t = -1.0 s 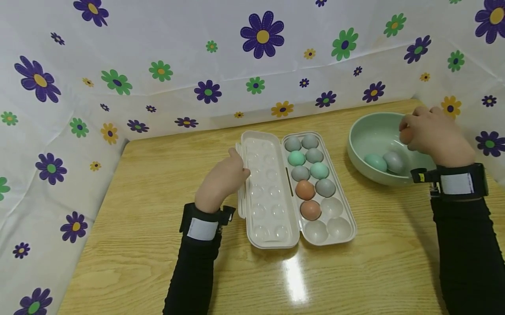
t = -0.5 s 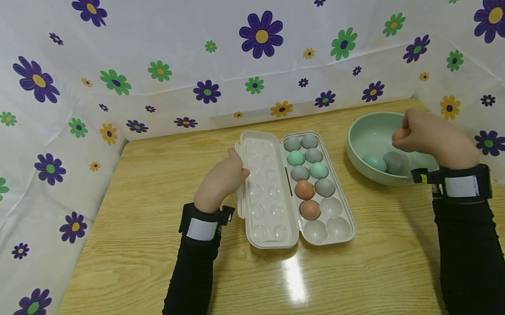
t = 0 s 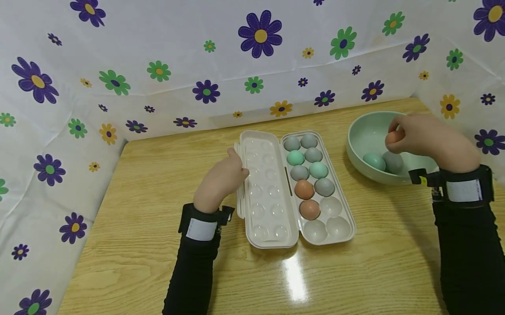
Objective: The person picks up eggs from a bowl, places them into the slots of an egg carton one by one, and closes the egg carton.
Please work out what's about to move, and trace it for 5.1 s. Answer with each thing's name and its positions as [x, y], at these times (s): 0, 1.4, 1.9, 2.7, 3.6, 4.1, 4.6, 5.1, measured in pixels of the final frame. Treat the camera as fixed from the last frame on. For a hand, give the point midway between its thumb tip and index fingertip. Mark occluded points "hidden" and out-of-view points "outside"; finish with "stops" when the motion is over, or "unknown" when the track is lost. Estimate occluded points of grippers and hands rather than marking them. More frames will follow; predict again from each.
brown egg: [395, 139] [375, 149] [372, 151] [358, 165] [339, 189] [333, 199] [329, 205] [328, 205]
right hand: [372, 141] [351, 150] [349, 152] [338, 166] [321, 191] [318, 200] [314, 203] [313, 203]

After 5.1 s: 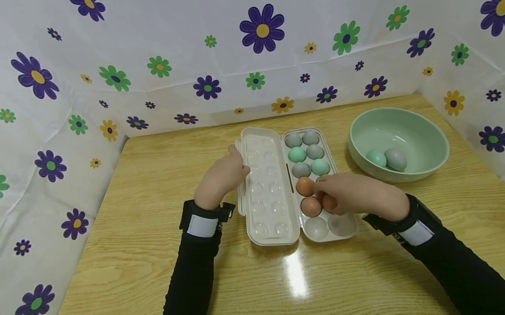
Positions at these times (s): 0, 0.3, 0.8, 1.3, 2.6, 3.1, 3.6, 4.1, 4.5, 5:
right hand: [314, 200] [314, 200] [314, 200] [314, 200] [315, 199] [316, 199] [316, 197] [327, 179] [341, 163] [354, 151]

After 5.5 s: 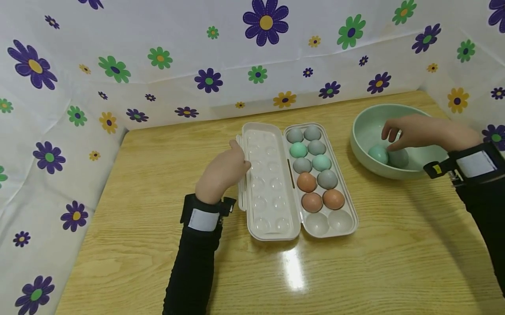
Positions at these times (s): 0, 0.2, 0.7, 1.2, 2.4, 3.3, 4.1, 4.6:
grey egg: [398, 157] [398, 157] [398, 157] [401, 157] [398, 150] [394, 148] [391, 148] [389, 148]
right hand: [368, 146] [371, 147] [374, 152] [374, 156] [376, 151] [372, 149] [367, 149] [365, 148]

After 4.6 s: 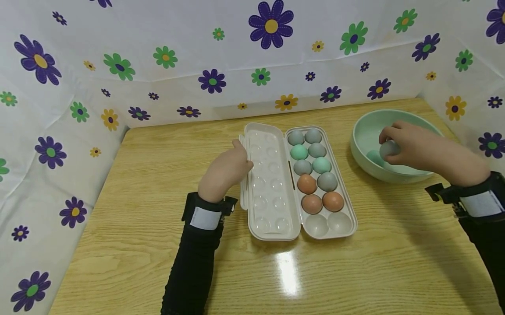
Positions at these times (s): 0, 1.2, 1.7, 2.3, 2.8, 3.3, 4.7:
grey egg: [390, 151] [385, 153] [382, 154] [378, 155] [375, 156] [374, 156] [367, 163]
right hand: [366, 152] [360, 155] [358, 156] [355, 158] [353, 159] [352, 160] [345, 166]

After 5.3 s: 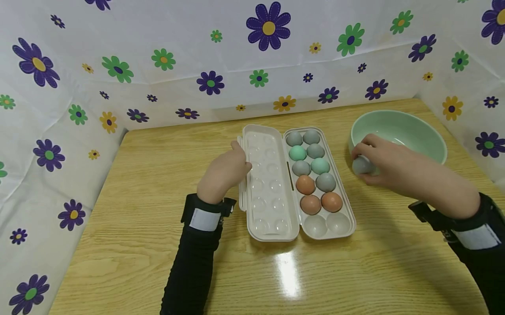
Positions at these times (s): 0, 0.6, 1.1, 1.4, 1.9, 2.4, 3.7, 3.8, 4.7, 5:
grey egg: [363, 165] [360, 168] [358, 169] [357, 172] [353, 175] [348, 181] [336, 193] [336, 194] [329, 203] [325, 206]
right hand: [341, 169] [339, 171] [337, 174] [335, 175] [332, 179] [328, 185] [316, 197] [314, 198] [309, 203] [308, 208]

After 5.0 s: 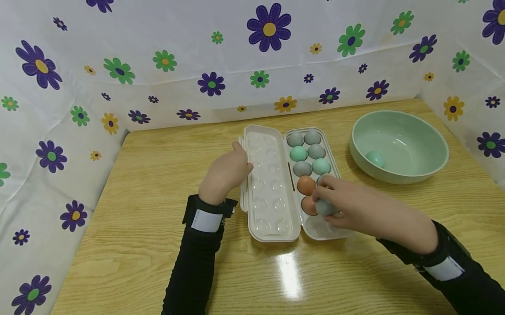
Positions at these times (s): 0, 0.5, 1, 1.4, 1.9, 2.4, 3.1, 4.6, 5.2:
grey egg: [326, 207] [322, 212] [317, 220] [317, 223] stops
right hand: [309, 209] [304, 214] [301, 220] [300, 222] [301, 224] [304, 225] [304, 226] [309, 193] [321, 163]

